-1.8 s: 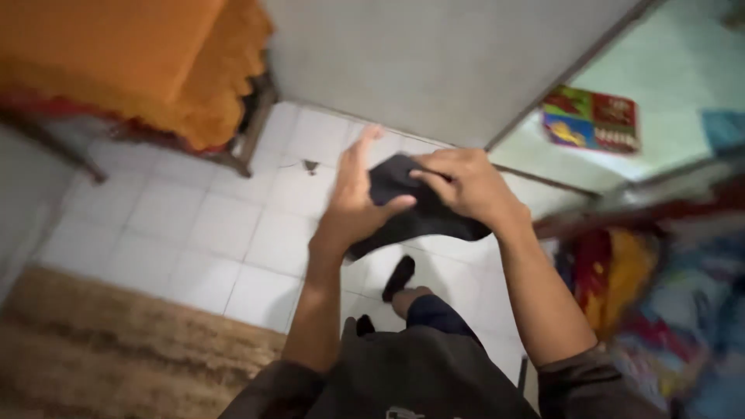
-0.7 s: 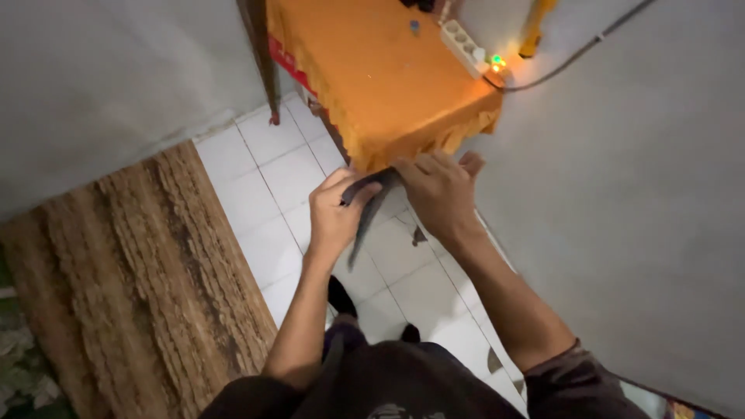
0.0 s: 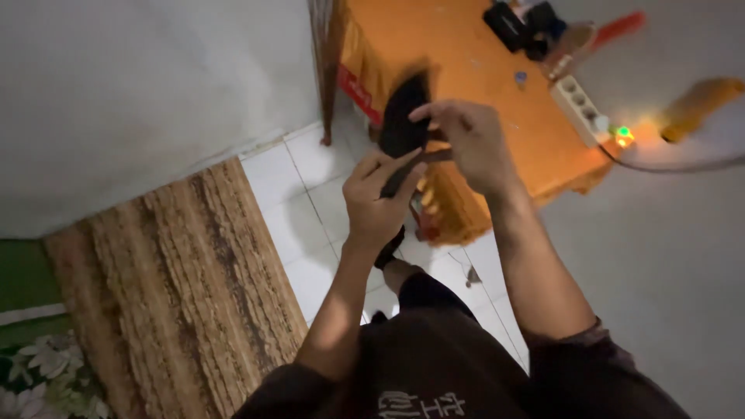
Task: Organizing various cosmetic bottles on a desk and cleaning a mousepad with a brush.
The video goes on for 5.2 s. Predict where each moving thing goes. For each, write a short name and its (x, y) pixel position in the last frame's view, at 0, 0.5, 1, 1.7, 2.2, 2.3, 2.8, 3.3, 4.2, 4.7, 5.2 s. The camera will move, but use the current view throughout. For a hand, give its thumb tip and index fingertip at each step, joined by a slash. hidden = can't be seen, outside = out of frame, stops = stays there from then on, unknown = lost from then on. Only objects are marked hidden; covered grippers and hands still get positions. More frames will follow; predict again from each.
long black mousepad: (405, 126) outside outside (454, 29) (500, 69) (502, 77) (544, 55) (471, 105) (467, 121) (468, 105) (470, 103)
left hand: (422, 166)/(414, 147) outside outside (365, 48)/(364, 43) (391, 19)/(390, 27) (399, 34)/(397, 40) (465, 120)/(467, 135) (404, 37)/(400, 37) (410, 33)/(404, 34) (415, 20)/(409, 30) (415, 22)/(409, 34)
right hand: (430, 114)/(414, 110) outside outside outside (610, 24)/(606, 46) (616, 47)/(618, 55) outside (448, 97)/(468, 93) (507, 102)/(510, 107) (582, 42)/(588, 44) (583, 28)/(586, 35)

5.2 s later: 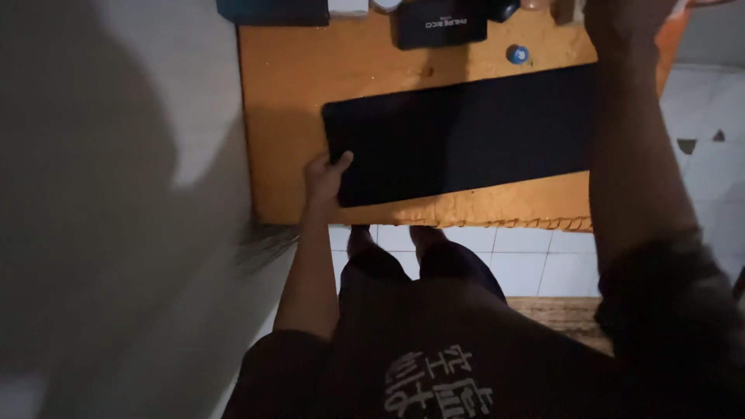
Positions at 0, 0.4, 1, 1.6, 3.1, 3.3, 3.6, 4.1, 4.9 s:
cream oval brush with handle: hidden (392, 158) (437, 146) (559, 161) (552, 125) (591, 113) (541, 101) (595, 96) (491, 163)
left hand: (351, 154)/(349, 156) (345, 158)/(344, 160) (347, 158)/(346, 160) (345, 155)/(338, 163) (497, 139)/(500, 123) (501, 138)/(505, 123) (500, 140)/(503, 125) (499, 141)/(503, 126) (432, 154)/(443, 135)
right hand: outside (398, 159)/(413, 138) (444, 164)/(443, 163) (544, 168)/(534, 173) (569, 142)/(565, 147) (589, 131)/(580, 139) (567, 113)/(562, 121) (603, 110)/(596, 119) (524, 173)/(523, 178)

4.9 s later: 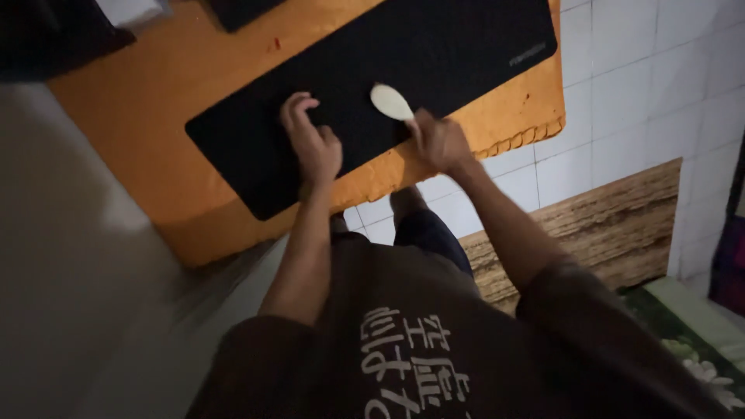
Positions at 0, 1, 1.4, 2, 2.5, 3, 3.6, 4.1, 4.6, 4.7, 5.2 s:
cream oval brush with handle: (398, 109) (344, 114) (359, 79) (229, 151) (276, 136) (382, 118) (399, 118) (421, 131) (511, 75) (564, 60) (580, 27)
left hand: (321, 128)/(318, 105) (256, 167)/(220, 140) (243, 173)/(195, 142) (228, 187)/(153, 173) (200, 192)/(172, 165) (250, 189)/(171, 169) (261, 193)/(217, 157) (302, 163)/(289, 118) (393, 139)/(355, 76) (397, 140)/(355, 76) (401, 137)/(347, 77)
right hand: (437, 106)/(442, 111) (368, 126)/(377, 132) (359, 105)/(366, 109) (260, 157)/(257, 152) (280, 167)/(291, 172) (376, 143)/(383, 150) (411, 143)/(410, 134) (438, 153)/(443, 152) (513, 97)/(514, 109) (550, 79)/(546, 96) (555, 48)/(558, 66)

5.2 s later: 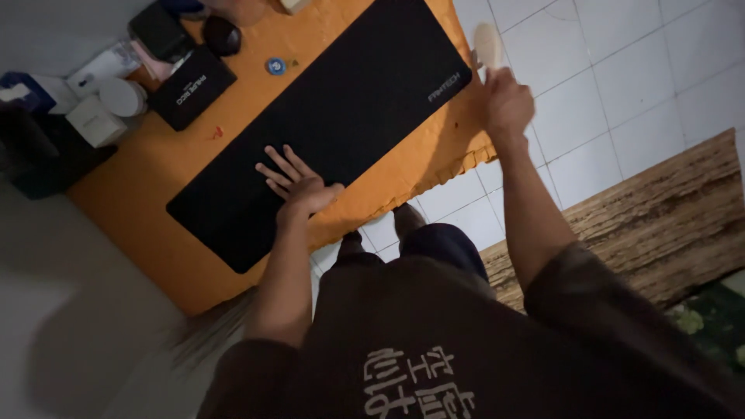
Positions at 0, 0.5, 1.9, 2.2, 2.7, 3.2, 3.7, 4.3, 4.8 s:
cream oval brush with handle: (489, 56) (398, 31) (372, 77) (268, 152) (264, 123) (210, 204) (319, 177) (202, 190) (288, 215)
left hand: (339, 188)/(281, 147) (342, 187)/(281, 149) (216, 239)/(195, 226) (215, 230)/(213, 218) (186, 255)/(205, 233) (194, 246)/(208, 226) (176, 259)/(200, 233) (209, 237)/(217, 231) (211, 240)/(215, 235)
right hand: (470, 80)/(481, 93) (405, 58)/(420, 66) (360, 94)/(371, 106) (265, 171)/(281, 176) (262, 154)/(271, 152) (214, 221)/(226, 219) (315, 199)/(328, 195) (217, 208)/(209, 203) (290, 233)/(305, 235)

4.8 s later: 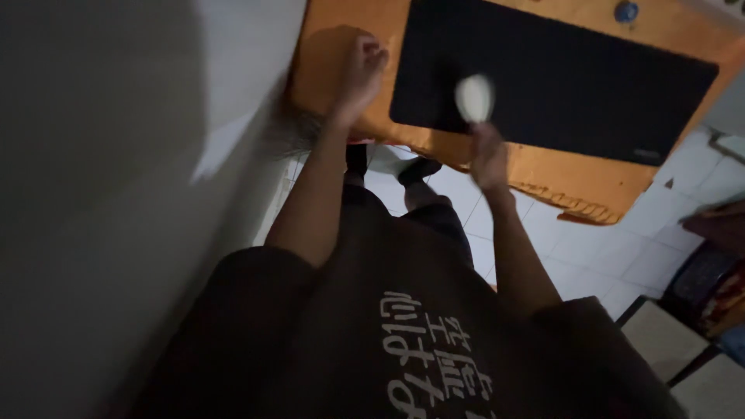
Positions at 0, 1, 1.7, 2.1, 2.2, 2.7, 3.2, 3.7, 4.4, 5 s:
long black mousepad: (547, 77) (547, 77) (547, 77) (547, 77) (547, 77) (547, 77) (547, 77) (546, 76) (555, 96) (560, 101)
cream oval brush with handle: (476, 107) (575, 136) (629, 158) (610, 119) (655, 120) (663, 51) (640, 1) (640, 1) hidden hidden
left hand: (384, 48)/(379, 46) (421, 77)/(389, 38) (469, 108)/(474, 71) (462, 104)/(463, 67) (458, 104)/(459, 66) (468, 101)/(458, 66) (462, 101)/(458, 72) (396, 45)/(363, 29) (430, 18)/(410, 6) (463, 60)/(441, 12)
right hand: (482, 125)/(470, 137) (575, 157)/(566, 155) (622, 168)/(613, 173) (623, 134)/(613, 146) (663, 133)/(650, 145) (682, 80)/(679, 72) (656, 69)/(695, 56) (656, 128)/(666, 130) (640, 176)/(640, 176) (640, 182)/(646, 177)

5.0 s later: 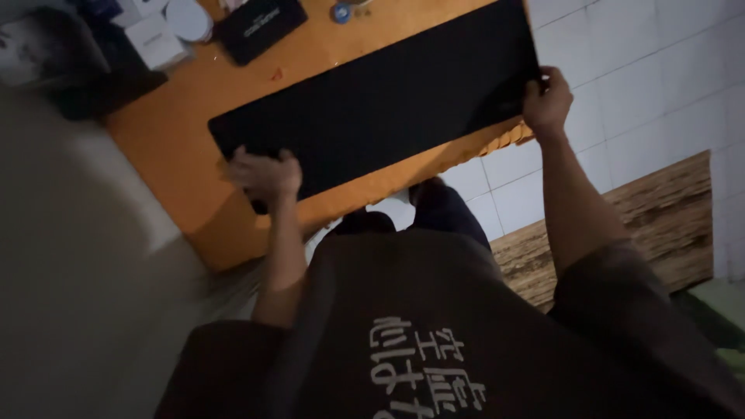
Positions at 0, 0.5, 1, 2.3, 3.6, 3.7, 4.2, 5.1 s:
left hand: (283, 155)/(236, 150) (258, 204)/(249, 214) (261, 206)/(257, 210) (272, 211)/(266, 214) (267, 210)/(263, 210) (268, 206)/(262, 207) (252, 180)/(246, 181) (291, 176)/(270, 160)
right hand: (535, 80)/(540, 68) (530, 72)/(532, 65) (535, 64)/(536, 59) (542, 71)/(546, 66) (546, 74)/(548, 70) (542, 69)/(548, 64) (541, 49)/(544, 42) (471, 79)/(469, 52)

